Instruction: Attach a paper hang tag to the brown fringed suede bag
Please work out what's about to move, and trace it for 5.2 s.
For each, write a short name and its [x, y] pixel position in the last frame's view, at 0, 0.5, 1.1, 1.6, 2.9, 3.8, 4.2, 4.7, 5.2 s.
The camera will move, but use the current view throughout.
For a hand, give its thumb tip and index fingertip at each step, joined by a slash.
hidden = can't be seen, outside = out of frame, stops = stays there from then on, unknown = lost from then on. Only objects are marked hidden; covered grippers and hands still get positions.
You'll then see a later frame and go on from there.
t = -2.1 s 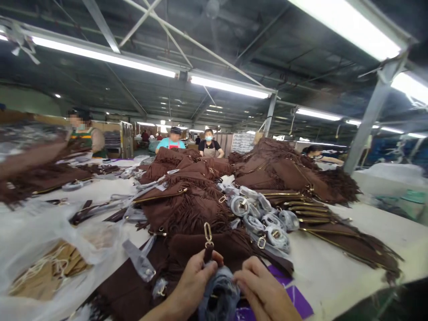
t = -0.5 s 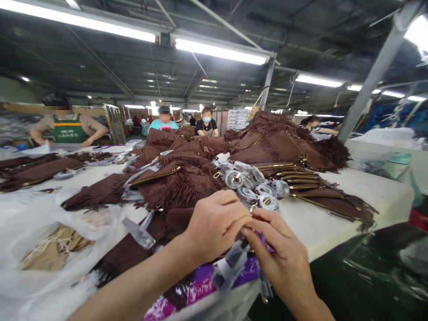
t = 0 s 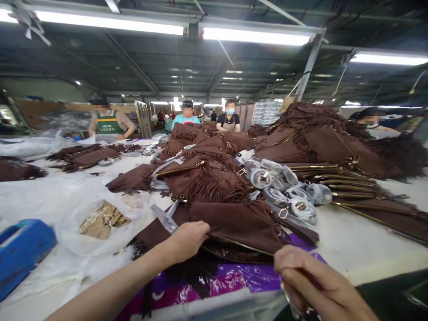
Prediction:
brown fringed suede bag: [229, 232] [237, 236] [234, 235] [233, 235] [229, 232] [226, 233] [223, 226] [218, 225] [216, 230]
rolled strap in plastic wrap: [288, 308] [237, 273] [233, 267] [232, 262] [231, 261] [222, 259] [221, 239] hidden hidden
left hand: [204, 236]/[207, 240] [202, 221]/[207, 225] [202, 234]/[217, 227] [206, 233]/[218, 221] [207, 233]/[214, 228] [208, 230]/[212, 235] [198, 201]/[198, 204] [207, 211]/[207, 213] [208, 208]/[207, 213]
right hand: [283, 267]/[280, 281] [216, 238]/[225, 248] [221, 243]/[225, 252] [228, 241]/[228, 250] [213, 237]/[218, 245] [212, 233]/[215, 242] [215, 182]/[218, 190] [200, 183]/[200, 189] [210, 198]/[207, 204]

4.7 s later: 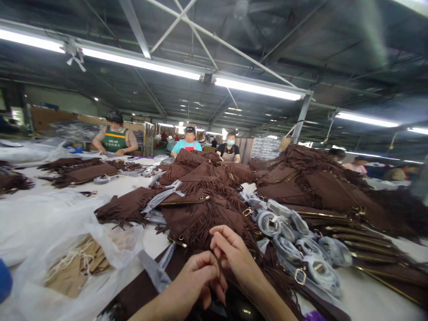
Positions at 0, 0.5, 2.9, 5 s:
brown fringed suede bag: [231, 294] [229, 301] [260, 320] [194, 273]
left hand: [220, 273]/[219, 275] [221, 268]/[218, 273] [218, 285]/[218, 297] [75, 296]/[83, 292]
right hand: [214, 232]/[211, 236] [225, 257]/[218, 260] outside unknown

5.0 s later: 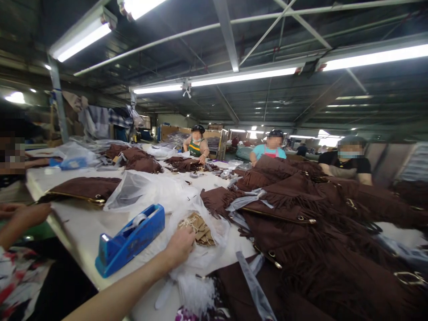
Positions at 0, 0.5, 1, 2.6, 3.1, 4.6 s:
brown fringed suede bag: [314, 290] [314, 290] [314, 290] outside outside outside
brown paper hang tag: hidden [195, 242] outside hidden outside outside
left hand: [191, 247]/[195, 247] [201, 205]/[196, 211] [297, 267]/[299, 272] [260, 301]/[262, 316] outside outside

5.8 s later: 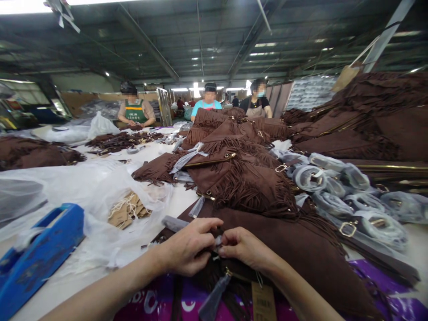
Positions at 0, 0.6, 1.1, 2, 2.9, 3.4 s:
brown fringed suede bag: [278, 254] [286, 255] [290, 256] [286, 253] stops
brown paper hang tag: [263, 302] [261, 290] [251, 286] [249, 285] [250, 283] [230, 240]
left hand: [210, 255]/[215, 254] [212, 239]/[212, 247] [222, 248]/[222, 249] [221, 240]/[217, 251] [220, 236]/[214, 241] [211, 231]/[208, 233]
right hand: [223, 255]/[227, 256] [229, 245]/[229, 247] [225, 235]/[228, 246] [224, 234]/[228, 245] [226, 238]/[229, 243] [230, 241]/[229, 245]

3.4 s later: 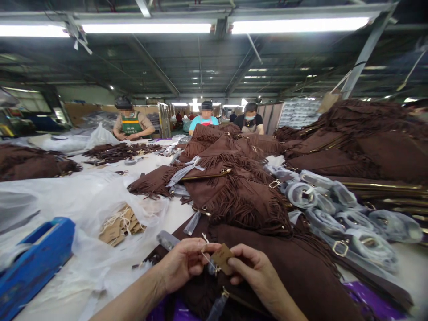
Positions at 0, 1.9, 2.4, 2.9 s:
brown fringed suede bag: [278, 272] [239, 203] [244, 208] [244, 208]
brown fringed suede bag: [171, 250] [171, 250] [235, 278] [287, 301]
left hand: [206, 250]/[203, 252] [188, 201]/[185, 199] [209, 272]/[212, 245] [222, 291]/[230, 295]

